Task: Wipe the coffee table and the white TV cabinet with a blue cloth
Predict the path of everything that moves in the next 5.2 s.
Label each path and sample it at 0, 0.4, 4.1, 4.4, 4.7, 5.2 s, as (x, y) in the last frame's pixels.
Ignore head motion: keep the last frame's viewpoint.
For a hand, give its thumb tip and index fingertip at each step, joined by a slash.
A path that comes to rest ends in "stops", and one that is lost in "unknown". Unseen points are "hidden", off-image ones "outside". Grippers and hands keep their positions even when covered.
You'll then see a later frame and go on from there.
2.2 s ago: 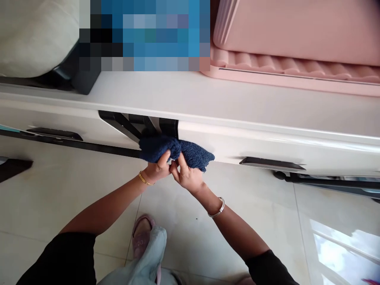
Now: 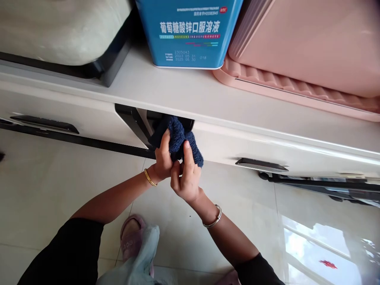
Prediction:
dark blue cloth: (178, 140) (177, 147) (182, 162) (190, 163) (183, 161) (181, 162)
right hand: (174, 164)/(174, 141) (168, 165)/(168, 146) (171, 169)/(177, 157) (179, 169)/(184, 156) (176, 177)/(179, 162) (175, 171)/(178, 159)

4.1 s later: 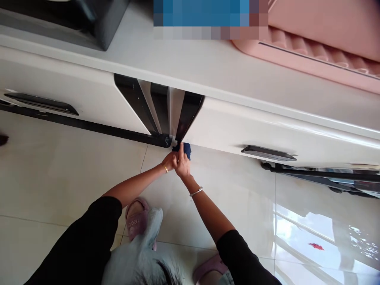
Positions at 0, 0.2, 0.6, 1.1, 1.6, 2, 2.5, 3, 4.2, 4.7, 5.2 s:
dark blue cloth: (185, 150) (193, 150) (186, 148) (184, 150) (189, 149) (189, 146) (184, 146) (188, 149) (178, 147) stops
right hand: (174, 156)/(180, 144) (182, 156)/(187, 144) (179, 164)/(182, 149) (178, 158)/(181, 146) (180, 155)/(183, 143) (181, 157)/(186, 144) (178, 156)/(182, 142) (179, 156)/(186, 143) (193, 144)/(194, 145) stops

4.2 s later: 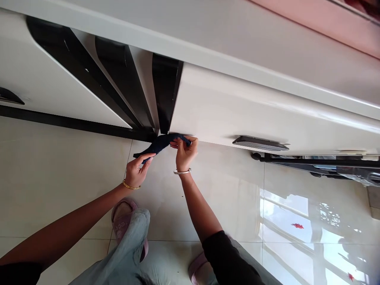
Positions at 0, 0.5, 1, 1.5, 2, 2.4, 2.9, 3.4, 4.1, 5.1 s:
dark blue cloth: (164, 142) (164, 145) (165, 144) (167, 148) (194, 143) (182, 139) (184, 140) (182, 141) stops
left hand: (152, 159)/(155, 155) (151, 161)/(155, 157) (153, 161)/(158, 158) (155, 162)/(160, 158) (180, 157)/(188, 147) (171, 150)/(178, 139) (172, 154)/(178, 140) (169, 155)/(174, 139) (167, 156)/(171, 139) (173, 153)/(181, 138)
right hand: (181, 138)/(183, 138) (179, 135)/(181, 139) (179, 136)/(181, 139) (179, 136)/(182, 139) (219, 142)/(222, 144) (187, 133)/(190, 139) (198, 134)/(200, 143) (195, 134)/(198, 142) (191, 136)/(193, 140) (195, 137)/(196, 140)

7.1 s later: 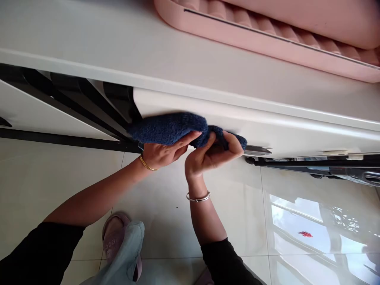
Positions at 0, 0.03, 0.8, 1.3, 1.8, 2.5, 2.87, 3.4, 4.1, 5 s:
dark blue cloth: (187, 128) (186, 129) (193, 141) (192, 120) (164, 147) (172, 146) (165, 134) (167, 146) (197, 150) (213, 149)
left hand: (178, 146)/(188, 134) (180, 146)/(189, 135) (188, 149)/(192, 142) (182, 138)/(187, 122) unknown
right hand: (206, 141)/(214, 135) (203, 141)/(211, 135) (204, 150)/(209, 145) (212, 135)/(226, 118) (150, 145)/(154, 144) (180, 155)/(186, 148) (153, 139)/(157, 130) (170, 151)/(171, 145) (215, 164)/(215, 156) (251, 154)/(251, 159)

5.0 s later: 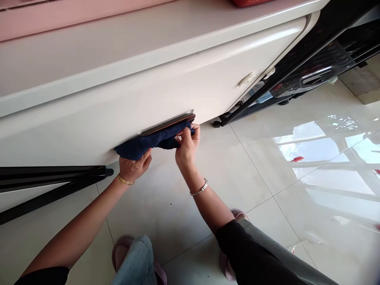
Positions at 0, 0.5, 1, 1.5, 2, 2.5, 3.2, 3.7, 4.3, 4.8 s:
dark blue cloth: (154, 140) (156, 141) (139, 145) (165, 132) (173, 124) (153, 131) (159, 130) (156, 132) (169, 147) (168, 155)
left hand: (147, 156)/(150, 145) (158, 155)/(159, 143) (144, 157)/(142, 146) (165, 146)/(175, 132) (162, 139)/(178, 129) (139, 149)/(150, 143) (147, 145)/(152, 130) (138, 146)/(144, 133) (146, 151)/(148, 150) (136, 157)/(137, 164)
right hand: (181, 127)/(187, 130) (177, 129)/(183, 133) (160, 135)/(165, 140) (194, 122)/(192, 124) (192, 115)/(188, 107) (165, 135)/(163, 123) (178, 130)/(177, 120) (180, 124)/(176, 119) (190, 138)/(191, 136) (194, 131)/(197, 130)

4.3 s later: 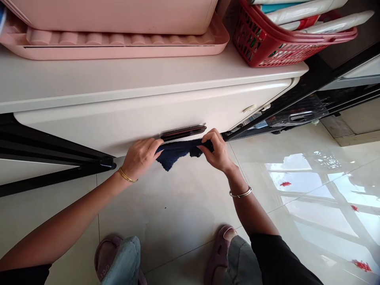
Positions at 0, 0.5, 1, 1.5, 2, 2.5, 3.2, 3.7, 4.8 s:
dark blue cloth: (181, 149) (182, 154) (183, 139) (186, 138) (185, 139) (180, 140) (184, 139) (185, 138) (181, 137)
left hand: (160, 149)/(161, 149) (157, 151)/(154, 158) (152, 139)/(166, 136) (159, 144)/(167, 132) (154, 142)/(164, 134) (154, 146)/(163, 136) (151, 142)/(159, 137) (154, 144)/(157, 143) (151, 144)/(158, 144)
right hand: (201, 145)/(202, 143) (209, 138)/(209, 138) (211, 125)/(203, 126) (211, 127)/(201, 124) (212, 127)/(206, 127) (213, 134)/(205, 126) (209, 128)/(208, 128) (213, 124)/(213, 132) (216, 126)/(211, 136)

